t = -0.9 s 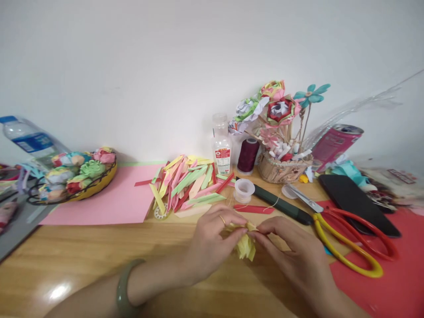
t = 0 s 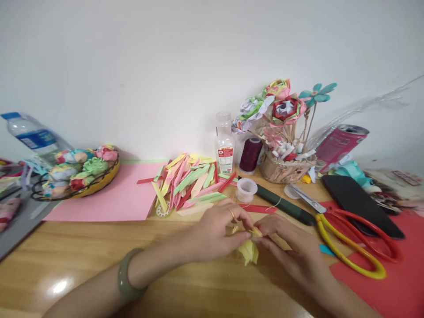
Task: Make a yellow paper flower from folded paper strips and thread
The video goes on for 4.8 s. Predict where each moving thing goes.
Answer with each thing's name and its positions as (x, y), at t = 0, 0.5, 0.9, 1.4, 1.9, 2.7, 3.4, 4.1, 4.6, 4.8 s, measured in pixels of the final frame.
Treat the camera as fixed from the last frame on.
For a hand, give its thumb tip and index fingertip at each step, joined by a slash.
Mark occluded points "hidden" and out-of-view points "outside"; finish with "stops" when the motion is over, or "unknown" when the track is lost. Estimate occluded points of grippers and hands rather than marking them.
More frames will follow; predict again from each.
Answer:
yellow paper flower: (248, 246) (249, 251) (248, 251) (250, 255) (248, 253) (244, 236) (253, 225) (252, 242) stops
left hand: (251, 233)/(251, 232) (255, 237)/(244, 222) (253, 237)/(244, 228) (248, 235)/(252, 239) (253, 230)/(252, 226) (244, 216)/(240, 216) (243, 208)/(238, 207) (259, 233)/(250, 224) (257, 233)/(248, 226) (257, 234)/(247, 229)
right hand: (257, 236)/(259, 242) (252, 232)/(254, 232) (249, 231)/(254, 232) (258, 236)/(257, 243) (260, 241)/(250, 236) (276, 257)/(251, 243) (286, 214)/(279, 206) (261, 238)/(257, 228) (261, 236)/(256, 232) (264, 236)/(262, 239)

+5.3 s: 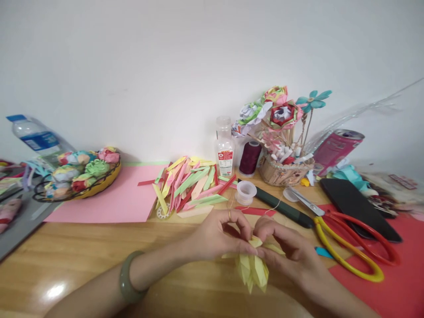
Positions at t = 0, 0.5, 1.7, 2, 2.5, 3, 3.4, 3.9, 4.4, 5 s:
yellow paper flower: (252, 264) (256, 259) (247, 254) (246, 254) (244, 249) (245, 247) (243, 230) (241, 221) (248, 240) (250, 246)
left hand: (263, 253)/(246, 240) (257, 250)/(247, 239) (248, 242)/(242, 232) (249, 243)/(242, 233) (242, 232)/(243, 235) (250, 228)/(245, 222) (242, 215)/(238, 216) (238, 206)/(233, 212) (246, 227)/(240, 225) (247, 220)/(251, 222)
right hand: (254, 247)/(259, 249) (256, 236)/(260, 242) (245, 236)/(252, 240) (245, 241)/(250, 243) (255, 239)/(250, 243) (262, 242)/(252, 241) (267, 245)/(252, 241) (269, 250)/(253, 252) (253, 223)/(250, 221) (258, 233)/(257, 227)

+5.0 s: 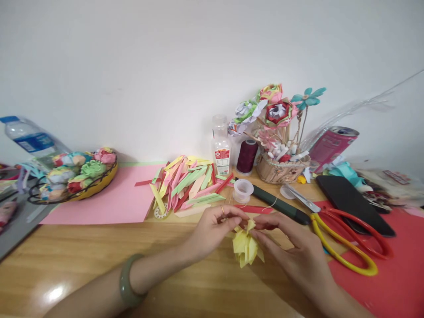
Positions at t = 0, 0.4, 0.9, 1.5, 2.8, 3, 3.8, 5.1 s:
yellow paper flower: (246, 244) (245, 246) (245, 244) (245, 244) (246, 260) (250, 259) (246, 259) (250, 259)
left hand: (243, 218)/(247, 220) (250, 233)/(247, 227) (250, 236)/(251, 237) (249, 238)/(254, 237) (253, 245)/(245, 231) (253, 248)/(241, 229) (252, 245)/(244, 234) (245, 240)/(243, 235)
right hand: (254, 230)/(253, 224) (255, 233)/(259, 231) (259, 238)/(259, 240) (260, 240)/(257, 244) (248, 236)/(258, 243) (249, 232)/(257, 237) (245, 240)/(249, 241) (250, 237)/(255, 247)

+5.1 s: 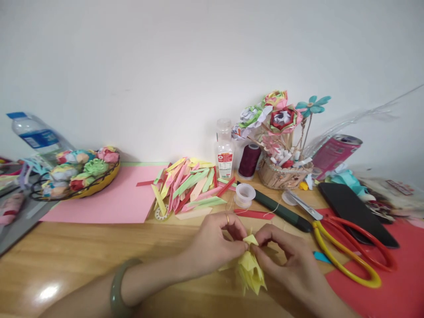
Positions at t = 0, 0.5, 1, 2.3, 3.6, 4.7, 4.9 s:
yellow paper flower: (251, 265) (253, 258) (245, 222) (255, 240) (257, 237) stops
left hand: (247, 246)/(245, 241) (247, 228)/(250, 220) (243, 232)/(248, 235) (242, 221)/(239, 223) (255, 244)/(255, 238) (252, 248)/(258, 235) (248, 247)/(256, 231)
right hand: (252, 243)/(257, 253) (265, 251)/(257, 254) (255, 230)/(259, 239) (277, 209)/(270, 208) (266, 242)/(258, 235) (271, 246)/(262, 241) (274, 250)/(264, 244)

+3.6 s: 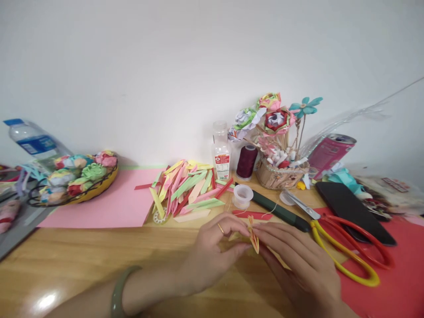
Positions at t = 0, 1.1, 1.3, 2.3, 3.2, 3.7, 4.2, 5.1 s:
yellow paper flower: (253, 238) (254, 238) (253, 238) (256, 243) (254, 248) (256, 253) (258, 258) (251, 270)
left hand: (252, 245)/(252, 239) (248, 250)/(254, 236) (245, 248)/(251, 232) (254, 272)/(269, 273) (254, 288)/(261, 305) unknown
right hand: (262, 243)/(254, 236) (268, 247)/(258, 242) (270, 251)/(260, 244) (285, 271)/(271, 266) unknown

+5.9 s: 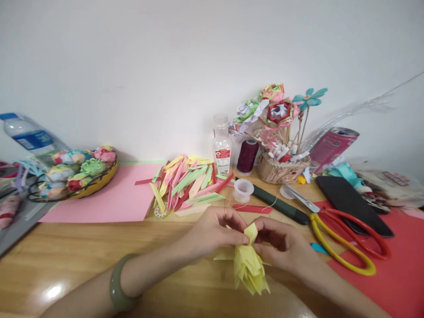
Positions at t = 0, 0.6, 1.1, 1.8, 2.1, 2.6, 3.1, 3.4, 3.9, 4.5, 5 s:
yellow paper flower: (249, 262) (251, 270) (251, 265) (258, 261) (261, 266) (258, 257) (251, 228) (247, 224) (247, 222) (259, 234) (250, 242)
left hand: (252, 243)/(246, 235) (256, 253)/(250, 241) (255, 249)/(247, 239) (249, 239)/(265, 231) (252, 242)/(273, 239) (253, 237)/(255, 241) (236, 231)/(252, 240) (241, 218)/(233, 225) (237, 210)/(226, 215) (243, 215)/(233, 215) (251, 230)/(248, 226)
right hand: (247, 245)/(250, 245) (249, 254)/(249, 258) (245, 247)/(252, 249) (259, 239)/(262, 244) (268, 251)/(265, 249) (277, 254)/(269, 254) (260, 233)/(266, 240) (261, 233)/(265, 243) (263, 234)/(265, 245) (263, 217)/(255, 214) (258, 241)/(252, 223)

